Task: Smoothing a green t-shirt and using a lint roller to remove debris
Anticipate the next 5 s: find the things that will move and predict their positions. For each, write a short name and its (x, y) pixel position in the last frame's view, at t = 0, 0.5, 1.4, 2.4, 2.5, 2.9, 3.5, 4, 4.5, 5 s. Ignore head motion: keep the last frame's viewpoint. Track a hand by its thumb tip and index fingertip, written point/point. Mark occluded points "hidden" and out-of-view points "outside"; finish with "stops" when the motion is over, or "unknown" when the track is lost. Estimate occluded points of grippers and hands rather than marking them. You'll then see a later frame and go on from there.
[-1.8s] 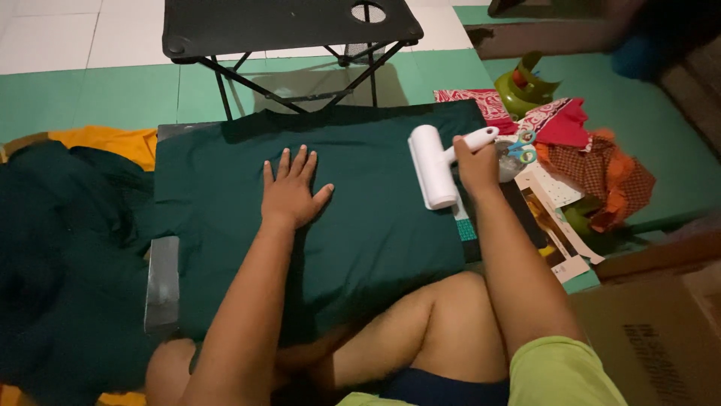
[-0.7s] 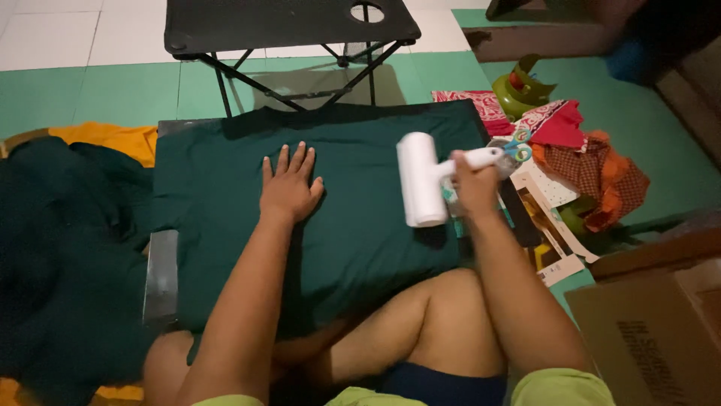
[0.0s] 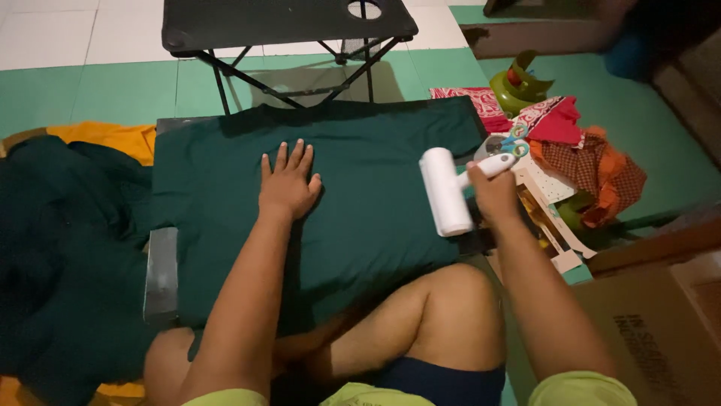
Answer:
white lint roller: (448, 191) (443, 173) (425, 119) (420, 168) (409, 170) (356, 203) (361, 204) (439, 197) (348, 217) (466, 197)
left hand: (317, 177)/(309, 151) (302, 192)/(281, 173) (274, 151)/(257, 129) (304, 178)/(300, 159) stops
right hand: (470, 167)/(472, 167) (397, 179)/(388, 178) (386, 125)/(379, 125) (456, 126)/(456, 134) (450, 127)/(448, 135) (388, 160)/(390, 164) (395, 161)/(394, 175) (469, 165)/(481, 167) (378, 172)/(380, 177) (503, 160)/(506, 165)

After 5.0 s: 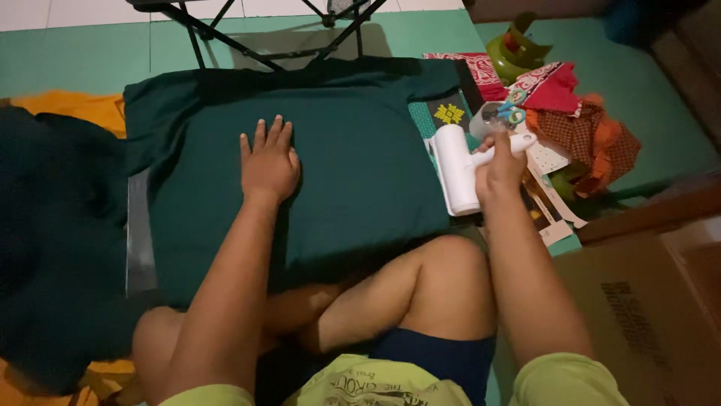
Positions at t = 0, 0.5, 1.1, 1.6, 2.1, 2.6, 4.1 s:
white lint roller: (460, 168) (326, 183) (399, 164) (390, 172) (434, 149) (427, 106) (420, 154)
left hand: (290, 151)/(288, 128) (275, 151)/(274, 113) (284, 155)/(285, 130) (281, 155)/(283, 130) (276, 148)/(266, 131) (249, 129)/(238, 108) (287, 158)/(288, 135)
right hand: (498, 129)/(502, 134) (353, 136)/(353, 140) (439, 122)/(441, 128) (421, 130)/(425, 131) (376, 152)/(374, 145) (379, 105)/(373, 106) (472, 106)/(474, 115)

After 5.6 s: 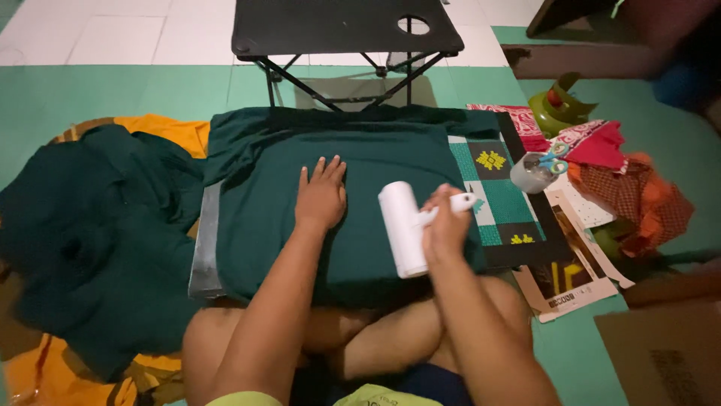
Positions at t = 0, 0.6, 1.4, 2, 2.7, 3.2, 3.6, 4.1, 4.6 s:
white lint roller: (406, 227) (464, 212) (495, 213) (468, 178) (468, 160) (399, 216) (450, 211) (405, 213) (472, 214)
left hand: (339, 187)/(344, 167) (340, 188)/(343, 167) (341, 186)/(345, 168) (333, 193)/(322, 171) (332, 174)/(321, 153) (365, 204)/(371, 185) (373, 207)/(369, 187) (367, 208)/(369, 186) (366, 208)/(370, 186)
right hand: (443, 186)/(445, 191) (513, 173)/(518, 180) (524, 171)/(530, 171) (415, 175)/(413, 177) (421, 164)/(419, 153) (445, 174)/(439, 185) (499, 173)/(497, 182) (458, 174)/(450, 188) (527, 183)/(526, 192)

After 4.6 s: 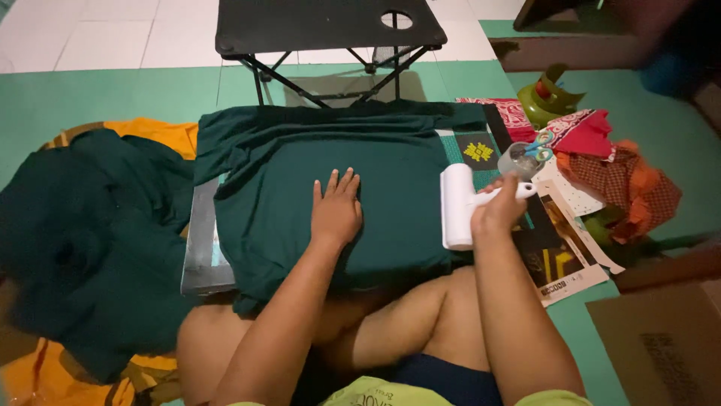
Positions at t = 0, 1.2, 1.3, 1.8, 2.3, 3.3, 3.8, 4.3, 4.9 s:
white lint roller: (460, 205) (441, 197) (410, 202) (437, 208) (432, 208) (435, 202) (385, 224) (456, 202) (430, 213)
left hand: (354, 202)/(357, 180) (340, 199)/(346, 185) stops
right hand: (512, 172)/(511, 182) (493, 155)/(490, 162) (459, 160)/(453, 168) (486, 170)/(480, 179) (440, 187)/(442, 192) (453, 182)/(447, 186) (406, 194)/(399, 200) (482, 176)/(475, 184) (450, 186)/(445, 192)

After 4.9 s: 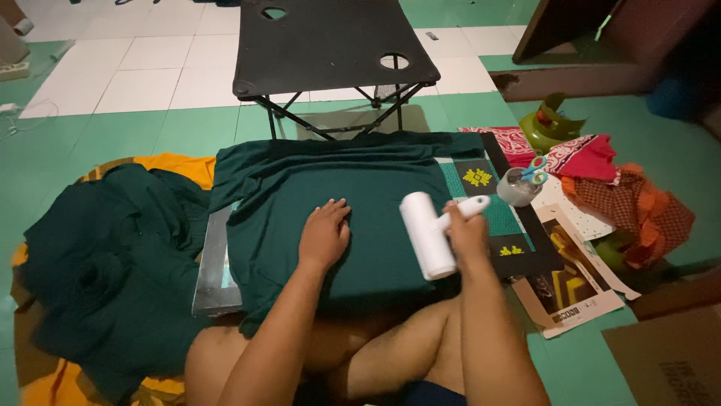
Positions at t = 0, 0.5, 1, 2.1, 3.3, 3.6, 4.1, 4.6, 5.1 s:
white lint roller: (430, 233) (395, 247) (402, 238) (386, 247) (424, 230) (385, 246) (405, 235) (439, 232) (389, 245)
right hand: (449, 207)/(445, 214) (410, 216)/(405, 221) (427, 213)/(419, 216) (404, 216)/(398, 223) (449, 208)/(442, 211) (402, 218)/(398, 222) (434, 210)/(427, 214) (461, 205)/(459, 216) (404, 218)/(403, 225)

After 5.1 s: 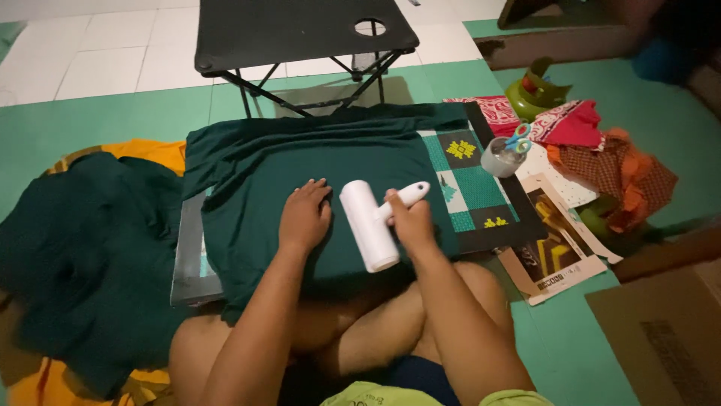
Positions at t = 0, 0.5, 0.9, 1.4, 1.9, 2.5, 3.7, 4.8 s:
white lint roller: (372, 223) (462, 193) (437, 180) (431, 147) (338, 204) (442, 199) (372, 205) (453, 172)
left hand: (325, 203)/(330, 190) (329, 204)/(332, 188) (313, 210)/(293, 191) (300, 187)/(284, 168) (301, 220)/(302, 200) (302, 220)/(301, 199) (340, 218)/(335, 200) (448, 256)/(442, 245)
right hand: (386, 195)/(385, 202) (479, 170)/(486, 174) (390, 187)/(391, 190) (390, 153)/(390, 154) (376, 169)/(364, 180) (472, 162)/(470, 169) (418, 174)/(406, 182) (415, 177)/(410, 178)

